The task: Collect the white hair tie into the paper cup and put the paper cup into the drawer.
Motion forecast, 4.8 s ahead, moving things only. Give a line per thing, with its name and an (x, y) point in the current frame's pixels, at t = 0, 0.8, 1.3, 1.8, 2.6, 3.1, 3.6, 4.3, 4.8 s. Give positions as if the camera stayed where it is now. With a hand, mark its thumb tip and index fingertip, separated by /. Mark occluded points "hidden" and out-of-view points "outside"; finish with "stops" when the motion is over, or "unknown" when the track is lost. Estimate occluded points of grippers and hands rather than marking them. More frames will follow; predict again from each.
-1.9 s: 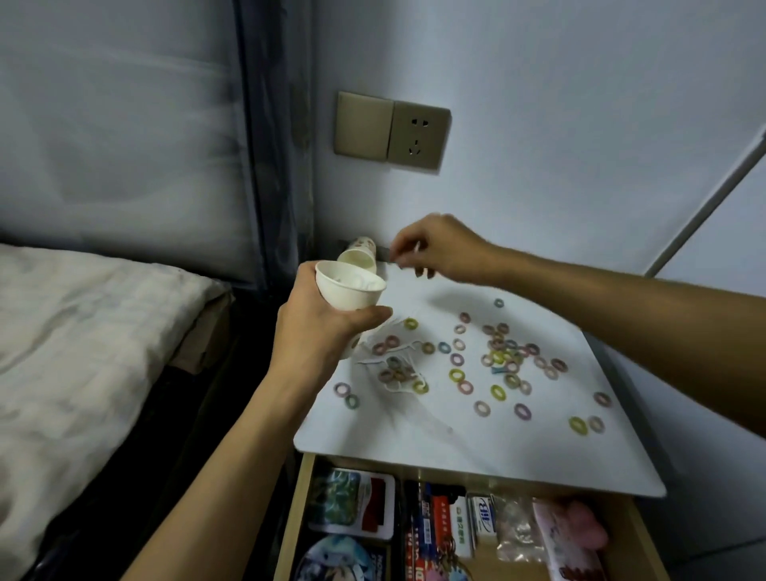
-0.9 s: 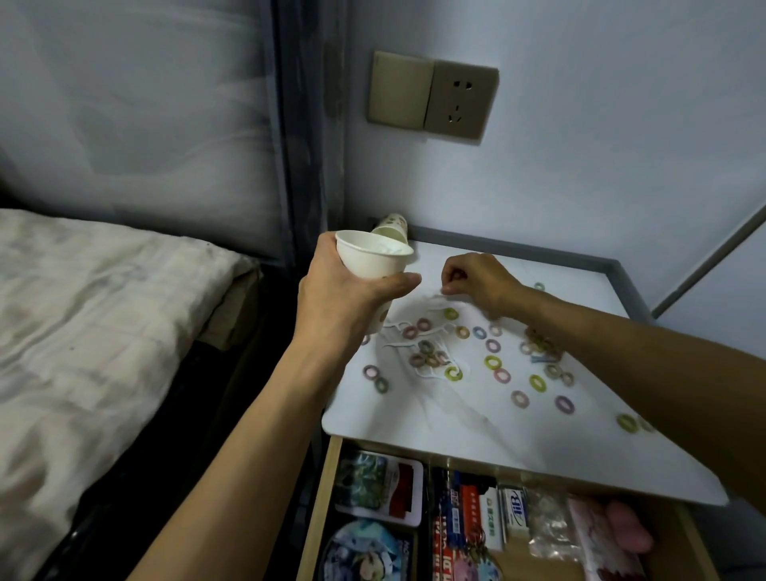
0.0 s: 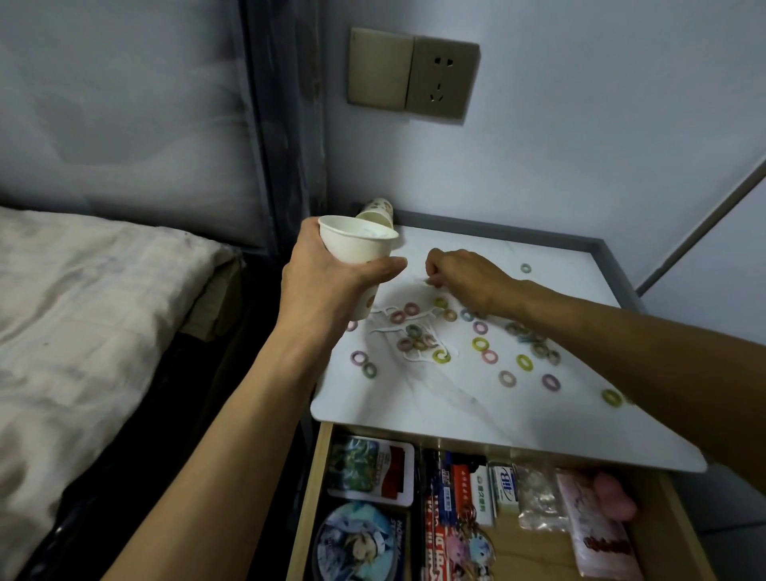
white paper cup: (357, 244) (359, 247) (380, 265) (369, 254) (368, 250) (366, 253) (371, 253) (391, 271) (325, 246)
thin white hair tie: (426, 284) (431, 302) (389, 251) hidden hidden hidden hidden hidden hidden
bunch of thin white hair ties: (426, 344) (426, 344) (426, 344) (426, 344) (433, 341) (425, 357) (426, 357) (397, 261) hidden
left hand: (405, 257)/(349, 224) (406, 261)/(352, 226) (419, 290)/(371, 244) (412, 278)/(360, 235) (408, 273)/(357, 231) (409, 274)/(356, 231) (414, 277)/(360, 235) (426, 296)/(381, 245) (371, 267)/(312, 225)
right hand: (434, 282)/(434, 282) (432, 299)/(435, 299) (393, 255)/(378, 249) (432, 332)/(451, 327) (446, 322)/(446, 318) (428, 365)/(424, 354) (431, 358)/(450, 359) (399, 251)/(380, 249) (388, 296)/(375, 289)

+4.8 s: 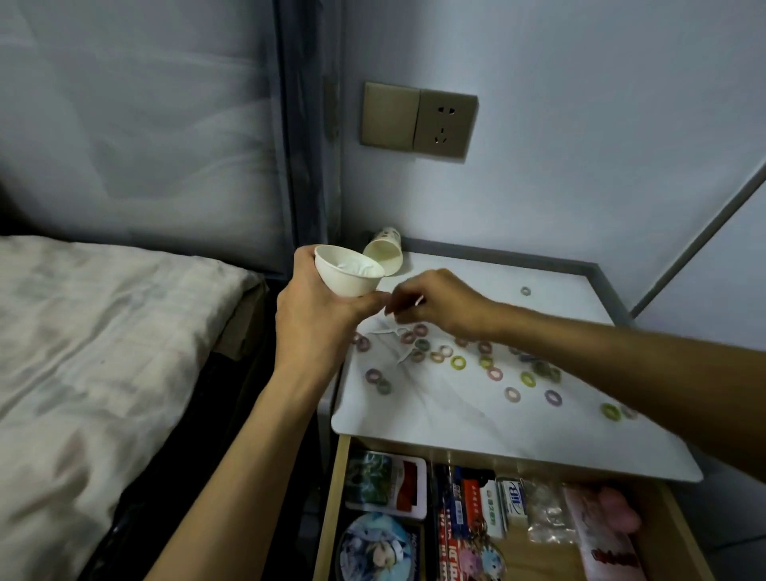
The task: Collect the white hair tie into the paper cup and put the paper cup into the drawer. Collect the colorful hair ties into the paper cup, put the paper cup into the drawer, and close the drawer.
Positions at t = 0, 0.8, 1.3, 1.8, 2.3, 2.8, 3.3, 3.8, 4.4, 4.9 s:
white paper cup: (348, 274) (328, 269) (328, 271) (350, 282) (438, 307) (539, 379) (594, 568) outside outside outside
thin white hair tie: (405, 356) (382, 332) (374, 333) (381, 241) (449, 293) hidden hidden hidden hidden hidden
left hand: (389, 292)/(336, 256) (372, 282)/(316, 253) (369, 285)/(316, 255) (388, 298)/(343, 265) (473, 340)/(435, 284) (595, 445)/(547, 360) (653, 576)/(582, 495) outside (568, 536)/(574, 532) (364, 316)/(378, 310)
right hand: (400, 318)/(388, 311) (401, 320)/(394, 319) (378, 329)/(386, 324) (388, 242)/(387, 244) (437, 290)/(425, 278) (574, 374)/(562, 366) (618, 539)/(612, 545) outside (611, 553)/(595, 545) (441, 312)/(427, 292)

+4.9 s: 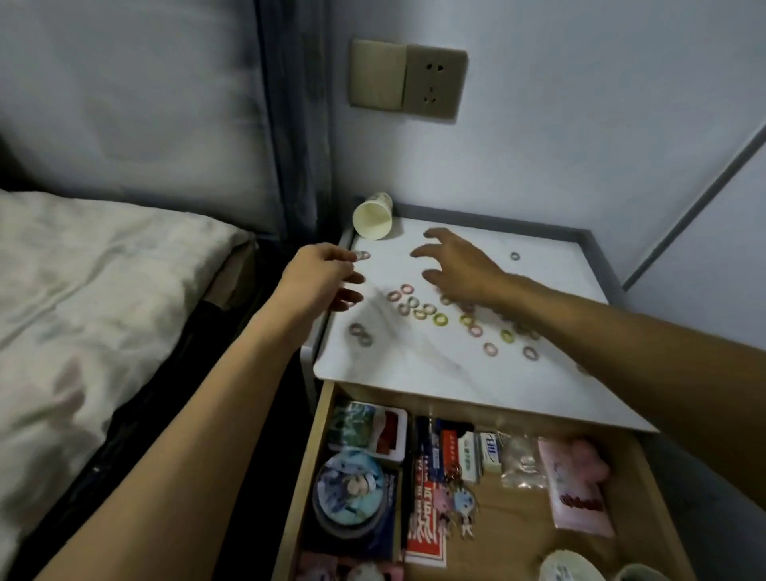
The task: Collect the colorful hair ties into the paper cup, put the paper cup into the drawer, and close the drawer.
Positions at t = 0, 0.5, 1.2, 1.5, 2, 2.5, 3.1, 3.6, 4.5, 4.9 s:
white paper cup: (373, 216) (388, 214) (497, 328) (498, 328) (506, 341) (494, 321) (491, 307) (491, 319) (454, 280) (445, 271)
yellow hair tie: (585, 367) (585, 367) (585, 367) (583, 363) (561, 352) hidden hidden hidden hidden hidden
pink hair tie: (612, 344) (612, 344) (612, 344) (595, 347) (568, 337) hidden hidden hidden hidden hidden
left hand: (343, 267)/(357, 262) (356, 256)/(351, 237) (533, 362)/(500, 275) (536, 359)/(499, 277) (547, 376)/(509, 289) (534, 355)/(491, 269) (531, 335)/(486, 259) (530, 348)/(488, 264) (488, 299)/(441, 233) (480, 288)/(433, 226)
right hand: (425, 271)/(413, 252) (394, 229)/(402, 203) (589, 354)/(603, 335) (576, 362)/(584, 348) (563, 340)/(552, 336) (558, 281)/(550, 269) (540, 319)/(541, 310) (553, 340)/(545, 337) (506, 287)/(522, 275) (495, 291)/(501, 281)

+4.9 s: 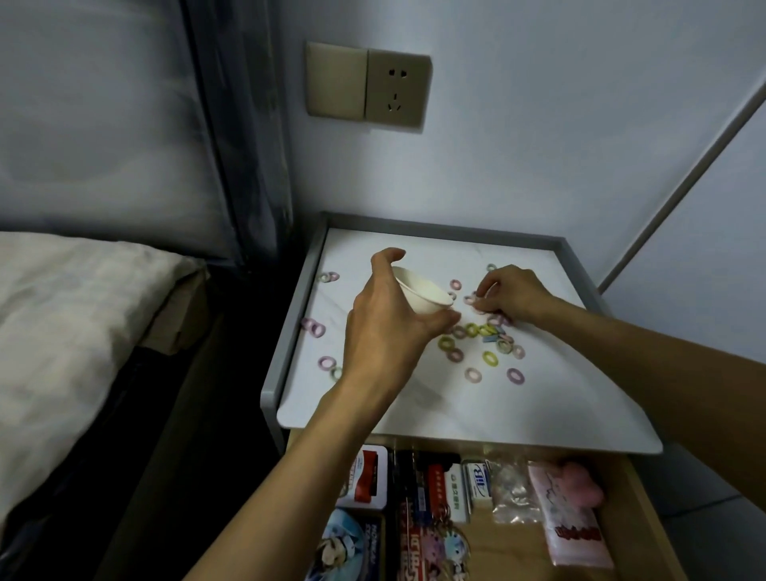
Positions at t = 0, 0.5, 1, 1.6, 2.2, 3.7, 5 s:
white paper cup: (420, 295) (442, 322) (433, 321) (436, 326) (440, 327) (440, 320) (429, 321)
left hand: (460, 314)/(404, 247) (483, 345)/(423, 270) (474, 348)/(400, 264) (476, 352)/(416, 267) (480, 352)/(421, 270) (479, 344)/(423, 271) (478, 342)/(411, 269)
right hand: (474, 307)/(479, 296) (482, 293)/(481, 284) (470, 271)/(465, 263) (459, 307)/(461, 296) (470, 295)/(460, 295) (487, 324)/(478, 328) (496, 306)/(494, 306)

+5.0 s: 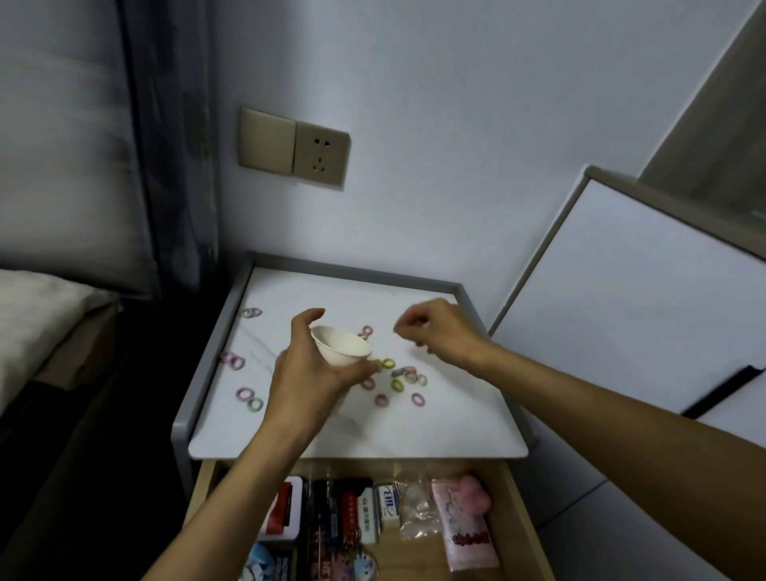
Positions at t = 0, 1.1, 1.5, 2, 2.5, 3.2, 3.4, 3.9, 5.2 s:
white paper cup: (339, 349) (351, 357) (348, 358) (328, 357) (337, 358) (331, 365) (330, 364) (337, 355) (285, 331)
purple hair tie: (418, 399) (418, 399) (418, 399) (418, 399) (400, 401) (402, 398) (402, 388) hidden hidden
pale pink hair tie: (382, 400) (382, 400) (382, 400) (382, 400) (382, 400) (382, 400) (382, 400) (377, 352) hidden
left hand: (378, 366)/(325, 305) (385, 378)/(341, 315) (382, 377)/(339, 312) (364, 375)/(315, 313) (369, 378)/(324, 316) (365, 384)/(318, 322) (364, 381)/(317, 318) (371, 378)/(325, 311) (326, 340)/(268, 290)
right hand: (399, 338)/(398, 338) (408, 334)/(404, 337) (349, 349)/(331, 348) (415, 405)/(395, 377) (400, 399)/(393, 394) (392, 406)/(395, 405) (385, 397)/(390, 398) (373, 355)/(375, 353) (357, 346)/(354, 338)

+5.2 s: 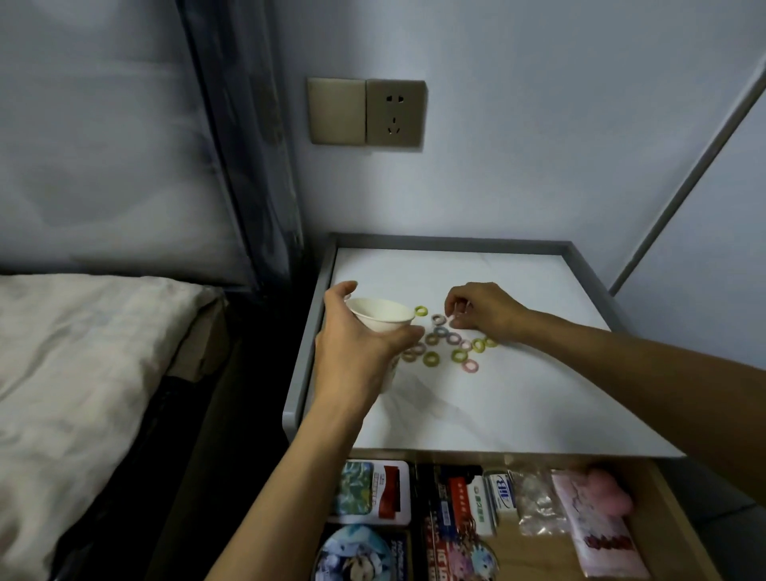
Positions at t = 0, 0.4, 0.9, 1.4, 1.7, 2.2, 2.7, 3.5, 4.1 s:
white paper cup: (379, 319) (380, 316) (382, 323) (410, 338) (398, 333) (398, 330) (391, 332) (386, 328) (349, 320)
left hand: (425, 327)/(357, 275) (424, 326)/(359, 273) (426, 333)/(363, 278) (458, 358)/(394, 286) (446, 355)/(379, 283) (439, 351)/(376, 281) (434, 355)/(369, 287) (434, 350)/(364, 285) (395, 329)/(326, 277)
right hand: (454, 325)/(450, 316) (432, 328)/(431, 318) (449, 308)/(442, 310) (398, 328)/(381, 321) (462, 296)/(461, 295) (448, 343)/(444, 342) (455, 335)/(446, 340) (452, 323)/(452, 320) (411, 361)/(412, 350)

